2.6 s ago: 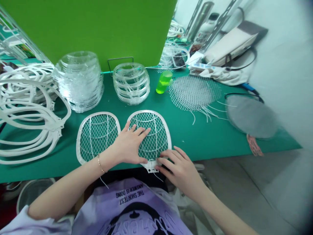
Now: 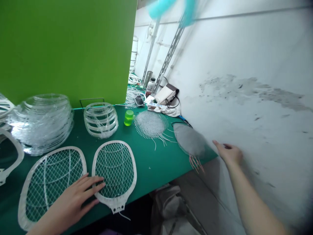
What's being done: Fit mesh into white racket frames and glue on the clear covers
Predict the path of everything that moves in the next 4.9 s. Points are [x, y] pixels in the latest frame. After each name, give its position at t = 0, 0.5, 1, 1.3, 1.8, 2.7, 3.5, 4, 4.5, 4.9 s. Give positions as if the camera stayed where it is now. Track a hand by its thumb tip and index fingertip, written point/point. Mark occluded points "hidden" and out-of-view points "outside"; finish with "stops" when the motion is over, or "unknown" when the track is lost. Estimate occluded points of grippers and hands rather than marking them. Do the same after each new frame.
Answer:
fine gray mesh with red wire: [191, 139] [191, 140] [157, 157] [117, 166] [117, 166] [115, 165] stops
left hand: [98, 198]/[108, 182] [97, 198]/[106, 193] [94, 198]/[89, 165] [98, 199]/[87, 164] [98, 197]/[93, 165] [102, 198]/[103, 172] [114, 197]/[118, 176] [117, 198]/[120, 178] stops
right hand: [212, 141]/[216, 146] [203, 131]/[204, 130] [165, 144]/[167, 143] [121, 159]/[125, 157] [123, 159]/[128, 157] [126, 172]/[124, 168] [123, 212]/[120, 207] [116, 215]/[111, 219] [119, 214]/[113, 219] [121, 211]/[113, 217]

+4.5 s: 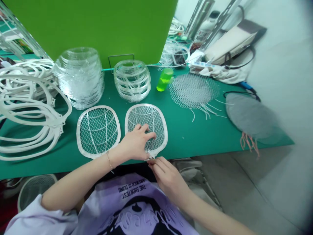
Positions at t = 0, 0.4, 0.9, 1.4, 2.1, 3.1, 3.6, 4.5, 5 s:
white racket frame with mesh: [99, 131] [99, 131] [99, 131] [99, 131] [99, 131] [97, 135] [99, 135] [100, 135] [95, 145]
left hand: [149, 154]/[154, 140] [148, 154]/[154, 139] [147, 152]/[154, 139] [150, 153]/[154, 138] [148, 156]/[154, 137] [98, 163]/[110, 146] [107, 157]/[109, 136] [107, 158]/[109, 136] [61, 166]/[60, 158]
right hand: [153, 167]/[147, 169] [154, 165]/[146, 167] [157, 164]/[145, 165] [160, 168]/[157, 159] [154, 170]/[148, 167] [116, 168]/[112, 165] [116, 165]/[110, 166] [112, 173]/[110, 174] [86, 177]/[88, 167]

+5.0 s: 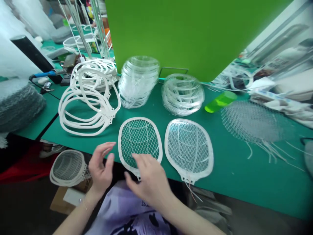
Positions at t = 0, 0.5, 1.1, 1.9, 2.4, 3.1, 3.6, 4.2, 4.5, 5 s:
white racket frame with mesh: [189, 148] [189, 148] [189, 148] [195, 149] [196, 149] [200, 148] [167, 144] stops
white racket frame with mesh: [140, 145] [147, 139] [209, 153] [201, 148] [200, 148] [202, 146] [167, 142] stops
left hand: [112, 153]/[114, 147] [120, 159]/[121, 152] [179, 147]/[171, 141] [173, 147]/[171, 139] [172, 145]/[169, 139] [194, 155]/[202, 139] [195, 165]/[201, 148] [198, 147]/[190, 121] [203, 149]/[192, 121] [181, 145]/[176, 119]
right hand: [129, 172]/[131, 164] [148, 167]/[147, 168] [240, 154]/[228, 147] [218, 145]/[211, 142] [218, 146]/[211, 141] [215, 145]/[213, 136] [200, 148]/[221, 133] [197, 134]/[196, 126] [193, 133]/[188, 121] [175, 131]/[171, 118]

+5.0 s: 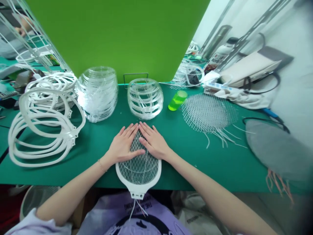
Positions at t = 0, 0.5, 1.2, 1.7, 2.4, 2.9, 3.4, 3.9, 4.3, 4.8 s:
small green bottle: [178, 101] [178, 101] [178, 101] [178, 101] [178, 101] [178, 101] [177, 103] [168, 167] [156, 151] [130, 114]
left hand: [145, 152]/[140, 126] [136, 157]/[137, 140] [127, 152]/[132, 138] [126, 143]/[123, 127] [130, 149]/[120, 126] [131, 144]/[127, 123] [132, 149]/[130, 129] [137, 159]/[136, 141] [144, 181]/[137, 144] [148, 178]/[152, 159]
right hand: [139, 138]/[136, 125] [137, 150]/[142, 134] [125, 160]/[134, 141] [108, 173]/[114, 148] [132, 142]/[139, 125] [129, 135]/[129, 124] [163, 103]/[175, 90] [148, 164]/[150, 157] [145, 146]/[151, 144] [119, 111]/[126, 107]

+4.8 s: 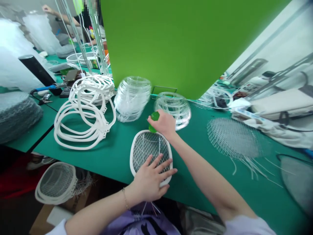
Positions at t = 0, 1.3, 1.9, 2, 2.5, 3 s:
white racket frame with mesh: [151, 161] [151, 161] [157, 178] [157, 188] [138, 178] [114, 194]
white racket frame with mesh: [151, 159] [151, 159] [157, 176] [157, 186] [137, 177] [113, 193]
small green bottle: [154, 121] [202, 121] stops
left hand: [171, 187]/[178, 170] [134, 156]/[131, 145] [127, 171]/[133, 161] [121, 184]/[127, 175] [117, 212]/[121, 210] outside/[104, 228]
right hand: [151, 117]/[156, 114] [206, 111]/[218, 112] [190, 172]/[178, 167] [200, 193]/[181, 182] [173, 172]/[164, 162] [105, 150]/[125, 157]

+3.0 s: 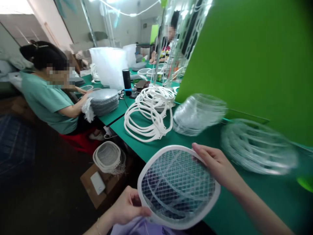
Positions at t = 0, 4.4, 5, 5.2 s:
diamond wire mesh with white wire: hidden hidden outside [238, 182]
left hand: [153, 215]/[156, 211] [255, 213]/[243, 193] [308, 218]/[272, 194] [215, 176]/[209, 165]

